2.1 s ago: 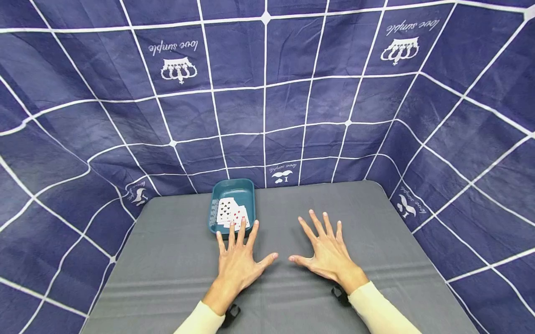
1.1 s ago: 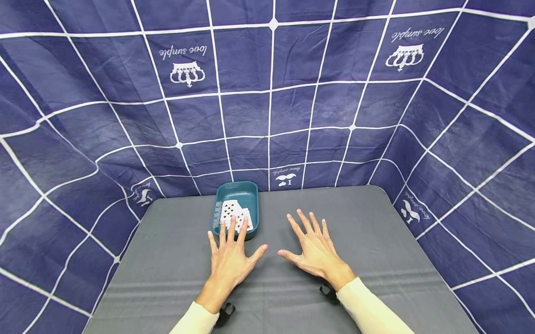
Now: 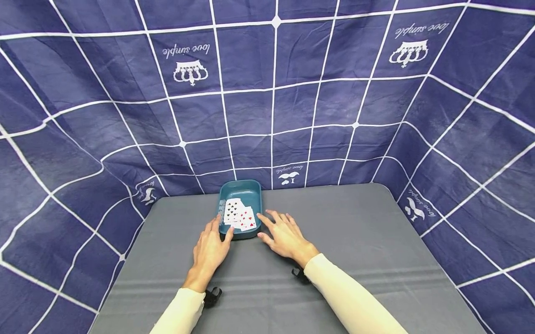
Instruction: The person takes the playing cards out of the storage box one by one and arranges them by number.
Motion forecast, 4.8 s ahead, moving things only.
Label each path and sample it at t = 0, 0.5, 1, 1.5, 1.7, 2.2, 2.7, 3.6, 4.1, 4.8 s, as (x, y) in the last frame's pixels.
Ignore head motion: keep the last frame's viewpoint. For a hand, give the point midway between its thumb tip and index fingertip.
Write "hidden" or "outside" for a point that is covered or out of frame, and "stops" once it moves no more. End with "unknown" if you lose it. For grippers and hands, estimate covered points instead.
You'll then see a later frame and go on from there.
teal plastic storage box: (240, 209) (240, 209) (240, 212) (243, 218) (243, 222) (246, 230) (246, 236) (249, 243) stops
ten of spades card: (232, 210) (232, 210) (233, 213) (235, 219) (235, 222) (238, 229) (238, 235) (240, 241) stops
left hand: (221, 223) (219, 225) (219, 229) (221, 237) (222, 240) (224, 249) (225, 257) (228, 267) (231, 256) (234, 254)
right hand: (254, 226) (254, 230) (255, 235) (258, 244) (258, 247) (261, 256) (264, 265) (267, 274) (267, 275) (264, 258)

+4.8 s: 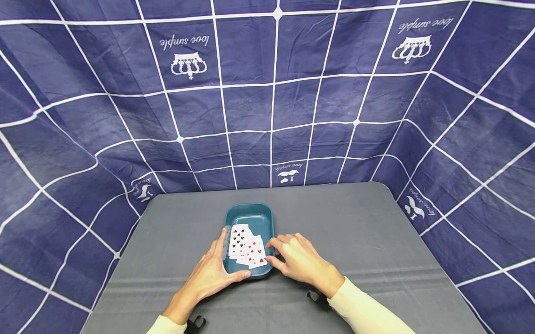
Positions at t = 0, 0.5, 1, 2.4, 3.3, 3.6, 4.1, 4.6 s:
ten of spades card: (239, 238) (239, 239) (239, 239) (239, 237) (257, 230) (266, 230) (285, 240) (293, 255)
right hand: (263, 257) (242, 240) (229, 237) (232, 240) (249, 233) (259, 235) (281, 246) (289, 262)

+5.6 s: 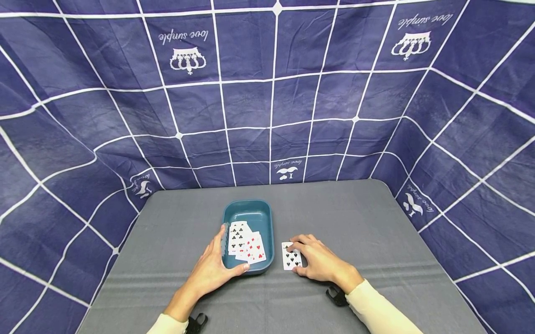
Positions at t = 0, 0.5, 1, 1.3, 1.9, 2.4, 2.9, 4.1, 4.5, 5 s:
right hand: (287, 264) (287, 263) (283, 256) (276, 245) (248, 230) (229, 231) (226, 238) (230, 242) (230, 238) (230, 232)

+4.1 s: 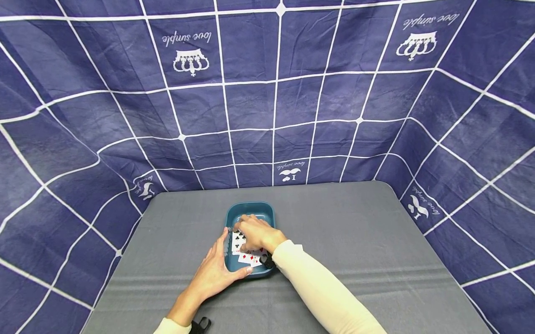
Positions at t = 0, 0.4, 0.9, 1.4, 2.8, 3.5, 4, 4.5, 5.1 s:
seven of clubs card: (241, 240) (241, 236) (241, 232) (244, 227) (260, 224) (279, 220) (290, 221) (293, 225) (292, 227)
right hand: (232, 244) (232, 240) (233, 234) (236, 231) (256, 233) (276, 229) (286, 230) (289, 234) (288, 235)

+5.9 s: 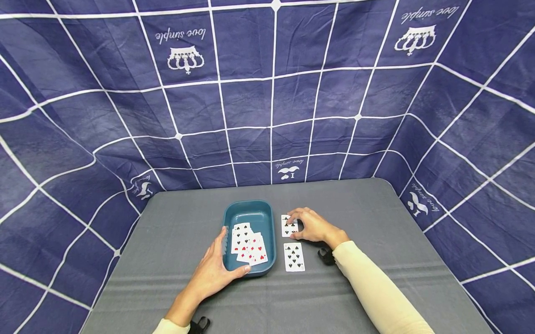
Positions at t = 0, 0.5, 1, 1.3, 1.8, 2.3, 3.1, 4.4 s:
right hand: (287, 233) (286, 232) (285, 229) (282, 223) (274, 219) (262, 221) (242, 231) (237, 254)

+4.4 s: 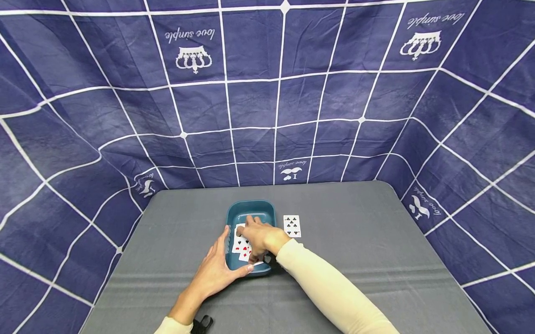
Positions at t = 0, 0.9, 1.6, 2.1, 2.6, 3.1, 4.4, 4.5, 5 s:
six of spades card: (242, 237) (242, 238) (241, 238) (243, 237) (249, 226) (262, 214) (287, 201) stops
right hand: (240, 253) (237, 247) (235, 244) (236, 243) (243, 233) (262, 222) (287, 207) stops

